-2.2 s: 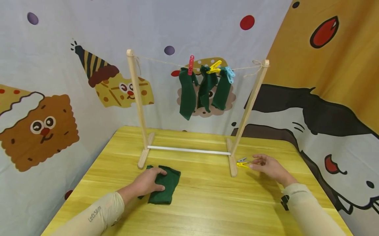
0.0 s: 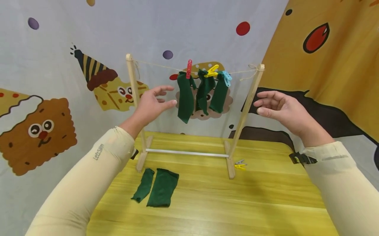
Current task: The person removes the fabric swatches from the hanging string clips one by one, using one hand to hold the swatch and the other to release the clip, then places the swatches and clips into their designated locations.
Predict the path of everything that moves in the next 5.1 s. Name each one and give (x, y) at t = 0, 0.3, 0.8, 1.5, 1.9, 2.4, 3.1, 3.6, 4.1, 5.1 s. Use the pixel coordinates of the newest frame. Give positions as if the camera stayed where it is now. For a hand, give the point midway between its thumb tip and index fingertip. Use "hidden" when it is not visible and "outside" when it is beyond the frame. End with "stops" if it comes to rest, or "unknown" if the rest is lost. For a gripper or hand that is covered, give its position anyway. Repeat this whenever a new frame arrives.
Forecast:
long green fabric swatch: (186, 98) (186, 98) (188, 99) (184, 101) (182, 102) (182, 102) (177, 112) (167, 134) (167, 150) (173, 173)
red clothespin: (189, 69) (189, 69) (189, 69) (188, 74) (188, 74) (191, 69) (205, 64) (239, 117) (256, 135) (257, 160)
left hand: (176, 95) (182, 89) (187, 87) (187, 81) (186, 81) (186, 81) (181, 93) (171, 117) (173, 134) (182, 157)
right hand: (259, 105) (242, 91) (224, 64) (188, 56) (187, 61) (190, 53) (207, 56) (242, 119) (261, 137) (262, 161)

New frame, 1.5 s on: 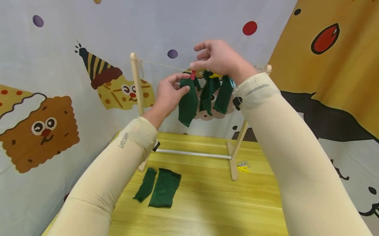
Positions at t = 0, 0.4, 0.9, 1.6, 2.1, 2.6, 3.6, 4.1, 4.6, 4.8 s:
long green fabric swatch: (188, 101) (186, 102) (185, 102) (181, 112) (170, 134) (169, 150) (175, 174) (184, 195) stops
red clothespin: (193, 73) (193, 74) (196, 68) (210, 64) (244, 119) (260, 137) (260, 162) (257, 170) (252, 175) (250, 175)
left hand: (191, 81) (190, 81) (190, 81) (185, 93) (175, 117) (176, 135) (185, 158) (187, 181) (192, 183) (192, 183)
right hand: (193, 55) (192, 61) (195, 52) (213, 56) (247, 121) (266, 139) (266, 164) (262, 171) (257, 176) (255, 177)

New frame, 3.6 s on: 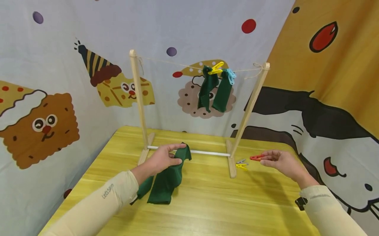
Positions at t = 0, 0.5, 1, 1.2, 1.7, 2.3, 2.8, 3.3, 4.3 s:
long green fabric swatch: (175, 170) (184, 190) stops
red clothespin: (258, 158) (254, 165) (250, 170) (248, 171) (244, 173) (243, 173) (244, 170) stops
left hand: (185, 154) (187, 177) (191, 179) (191, 179) (186, 183) (185, 188) (185, 188) (185, 188) (184, 185)
right hand: (263, 159) (259, 166) (254, 172) (252, 173) (249, 175) (248, 174) (249, 171) stops

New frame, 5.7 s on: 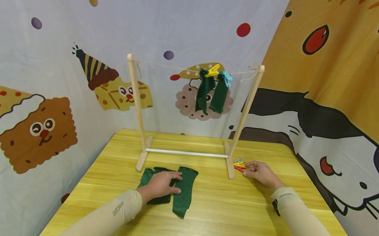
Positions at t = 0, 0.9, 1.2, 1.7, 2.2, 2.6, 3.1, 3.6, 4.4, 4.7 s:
left hand: (182, 187) (182, 187) (182, 186) (180, 174) (176, 155) (177, 139) (187, 118) (199, 102) (211, 91) (208, 88)
right hand: (246, 170) (246, 170) (247, 169) (252, 162) (258, 153) (261, 146) (262, 132) (264, 111) (250, 78) (241, 71)

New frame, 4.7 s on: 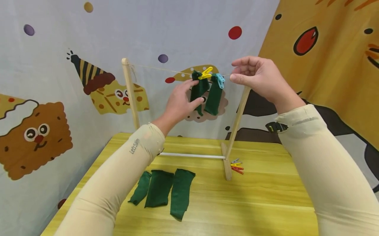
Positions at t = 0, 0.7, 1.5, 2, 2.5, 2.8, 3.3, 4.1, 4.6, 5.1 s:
folded green fabric swatch: (198, 92) (198, 96) (198, 96) (198, 97) (198, 97) (194, 101) (191, 117) (192, 150) (207, 164) (210, 195)
yellow clothespin: (206, 73) (205, 73) (205, 75) (206, 74) (221, 64) (243, 75) (261, 104) (253, 150) (250, 160) (241, 174)
left hand: (202, 90) (199, 83) (197, 81) (197, 81) (196, 82) (193, 86) (192, 103) (197, 138) (210, 155) (208, 189)
right hand: (233, 72) (210, 66) (207, 70) (209, 69) (228, 60) (252, 73) (269, 107) (260, 152) (257, 162) (248, 176)

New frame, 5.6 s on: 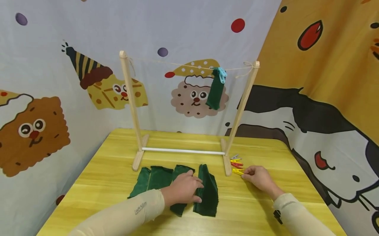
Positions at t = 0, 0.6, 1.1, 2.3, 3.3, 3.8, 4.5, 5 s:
short green fabric swatch: (216, 90) (216, 90) (216, 90) (216, 90) (216, 93) (214, 99) (201, 135) (230, 182)
light blue clothespin: (222, 75) (222, 75) (222, 75) (222, 75) (222, 73) (225, 71) (259, 102) (258, 157)
left hand: (204, 196) (195, 179) (134, 152) (195, 97) (220, 83) (222, 85) (212, 121) (234, 167)
right hand: (245, 176) (247, 173) (271, 165) (234, 80) (224, 73) (228, 68) (268, 101) (264, 156)

